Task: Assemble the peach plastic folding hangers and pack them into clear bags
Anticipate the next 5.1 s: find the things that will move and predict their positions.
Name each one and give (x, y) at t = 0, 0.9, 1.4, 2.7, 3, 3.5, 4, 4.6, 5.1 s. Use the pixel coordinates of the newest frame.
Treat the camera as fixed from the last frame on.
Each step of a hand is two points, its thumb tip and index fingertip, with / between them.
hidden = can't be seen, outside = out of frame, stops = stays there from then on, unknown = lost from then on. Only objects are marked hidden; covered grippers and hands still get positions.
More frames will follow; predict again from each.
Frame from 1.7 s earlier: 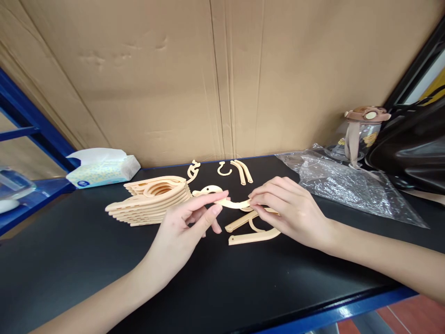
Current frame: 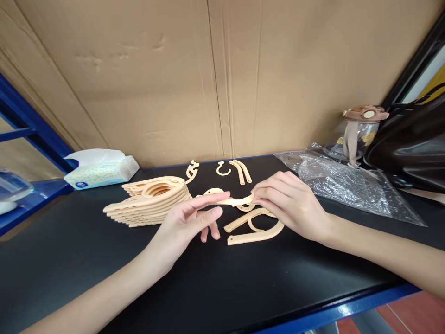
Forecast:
peach folding hanger body: (254, 226) (254, 226) (238, 228) (259, 196) stops
peach curved hanger arm piece: (227, 199) (227, 200) (213, 218) (221, 224) (222, 224) (224, 232) (222, 236) stops
left hand: (226, 209)/(231, 197) (223, 203)/(229, 198) (222, 204)/(210, 210) (223, 230)/(209, 244) (220, 228)/(212, 241) (224, 234)/(215, 247) (235, 243)/(213, 247) stops
right hand: (259, 198)/(256, 203) (258, 205)/(250, 203) (245, 245)/(247, 234) (251, 226)/(253, 229) (251, 226)/(251, 229) (248, 230)/(249, 232) (244, 240)/(249, 236) (244, 239)/(250, 236) (243, 237)/(253, 236)

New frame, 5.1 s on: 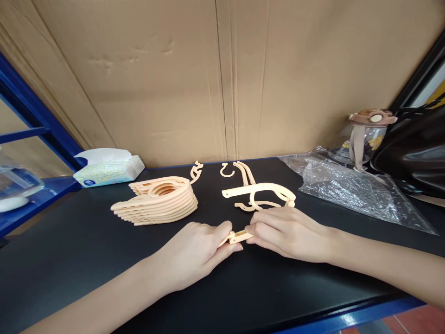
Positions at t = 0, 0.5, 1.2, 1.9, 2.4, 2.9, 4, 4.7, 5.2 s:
peach folding hanger body: (264, 197) (262, 198) (264, 198) (263, 200) (260, 198) (261, 200) (261, 219) (259, 215) (258, 215)
peach curved hanger arm piece: (227, 238) (227, 239) (229, 239) hidden hidden hidden (224, 256) (233, 214) (240, 216)
left hand: (239, 244)/(219, 251) (237, 244)/(219, 250) (235, 244)/(220, 250) (237, 243)/(221, 247) (238, 238)/(230, 254) (239, 238)/(231, 255) (240, 265)/(237, 255) (226, 236)/(241, 245) (215, 241)/(232, 258)
right hand: (250, 238)/(260, 238) (251, 241)/(258, 240) (251, 243)/(258, 241) (253, 242)/(259, 239) (251, 245)/(258, 241) (250, 249)/(257, 241) (257, 206)/(255, 209) (260, 201)/(252, 200) (260, 203)/(251, 202)

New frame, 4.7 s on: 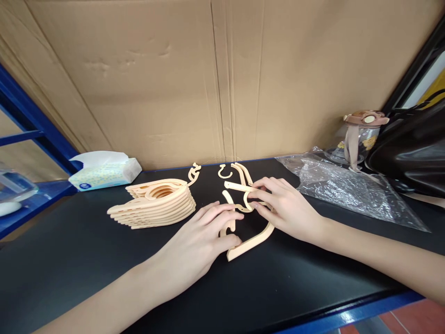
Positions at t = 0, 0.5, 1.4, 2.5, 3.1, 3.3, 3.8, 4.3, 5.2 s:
peach folding hanger body: (254, 216) (254, 216) (254, 213) (253, 214) (248, 218) (246, 221) (250, 228) (254, 236) (234, 251)
peach curved hanger arm piece: (229, 215) (236, 218) (248, 224) (254, 226) hidden hidden hidden (252, 250) (226, 268)
left hand: (222, 237)/(237, 246) (212, 243)/(228, 259) (228, 254)/(241, 261) (226, 254)/(247, 258) (227, 248)/(244, 255) (225, 242)/(242, 249) (225, 239)/(240, 243) (228, 237)/(241, 224) (229, 237)/(217, 236)
right hand: (255, 202)/(249, 201) (255, 204)/(247, 203) (255, 204)/(245, 202) (254, 204)/(246, 205) (251, 211)/(243, 212) (252, 216)/(241, 216) (249, 223)/(240, 223) (253, 220)/(245, 222) (249, 234)/(234, 227)

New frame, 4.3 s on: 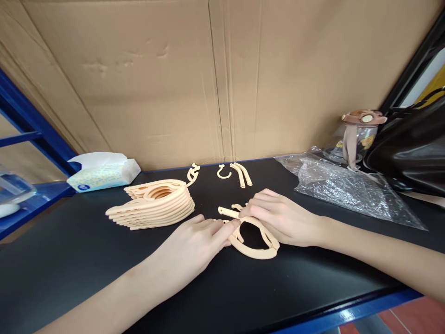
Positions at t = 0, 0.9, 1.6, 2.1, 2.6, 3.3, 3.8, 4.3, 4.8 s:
peach folding hanger body: (252, 237) (233, 251) (221, 244) (219, 242) (218, 241) (224, 241) (227, 238) (230, 228) (225, 228)
peach curved hanger arm piece: (250, 250) (225, 269) hidden hidden hidden hidden hidden hidden hidden
peach curved hanger arm piece: (238, 207) (238, 207) (238, 207) (237, 209) (239, 208) (256, 209) (249, 217) (250, 211) (252, 210)
left hand: (227, 238)/(239, 225) (227, 238)/(215, 237) (209, 226)/(212, 231) (205, 225)/(212, 228) (198, 224)/(211, 227) (230, 250)/(225, 251) (235, 245)/(228, 252) (232, 235)/(224, 244) (232, 237)/(217, 245)
right hand: (252, 220)/(244, 222) (248, 234)/(233, 228) (247, 243)/(241, 237) (247, 224)/(237, 217) (248, 215)/(239, 212) (249, 213)/(250, 209) (253, 213)/(254, 219) (252, 209)/(256, 213) (252, 213)/(257, 216)

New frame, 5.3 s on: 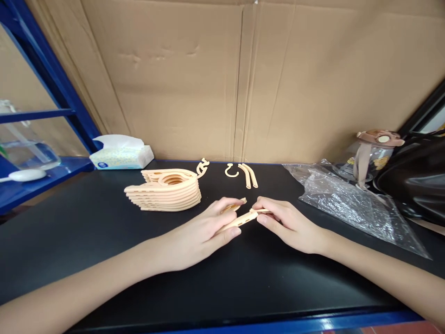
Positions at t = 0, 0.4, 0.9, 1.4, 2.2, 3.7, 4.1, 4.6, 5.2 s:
peach folding hanger body: (236, 219) (241, 223) (239, 216) (244, 213) (246, 210) (247, 214) (247, 214) (237, 222) (235, 226)
peach curved hanger arm piece: (261, 212) (263, 216) (263, 208) (266, 208) (268, 210) (270, 216) (271, 217) (273, 232) (268, 243)
left hand: (239, 228)/(252, 221) (249, 230)/(263, 219) (247, 225)/(254, 217) (249, 223)/(256, 214) (250, 222)/(255, 216) (249, 223)/(256, 211) (250, 224)/(258, 213) (245, 217)/(246, 211) (250, 243)/(244, 201)
right hand: (256, 216)/(255, 219) (255, 224)/(257, 224) (252, 217)/(257, 220) (254, 216)/(272, 221) (256, 215)/(273, 222) (255, 218)/(267, 220) (256, 219)/(270, 222) (257, 244)/(271, 234) (253, 266)/(269, 247)

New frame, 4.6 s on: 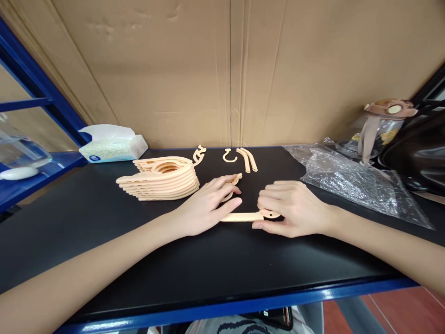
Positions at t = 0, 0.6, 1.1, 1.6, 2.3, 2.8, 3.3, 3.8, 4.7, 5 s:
peach folding hanger body: (233, 206) (231, 211) (228, 206) (227, 202) (224, 205) (224, 207) (224, 206) (227, 199) (228, 198) (230, 202)
peach curved hanger arm piece: (270, 214) (265, 226) (265, 222) (256, 192) (251, 212) (243, 222) (240, 227) (239, 213) hidden hidden
left hand: (240, 201)/(243, 195) (247, 227)/(241, 185) (245, 229)/(240, 180) (243, 224)/(239, 178) (241, 233)/(232, 175) (239, 238)/(231, 175) (241, 235)/(235, 174) (242, 220)/(237, 178) (240, 210)/(235, 179) (233, 189)/(238, 183)
right hand: (254, 227)/(269, 216) (251, 249)/(268, 229) (250, 243)/(261, 222) (252, 233)/(262, 201) (254, 243)/(265, 222) (256, 250)/(267, 233) (254, 240)/(258, 238) (253, 218)/(248, 220) (252, 219)/(247, 214) (253, 214)/(248, 213)

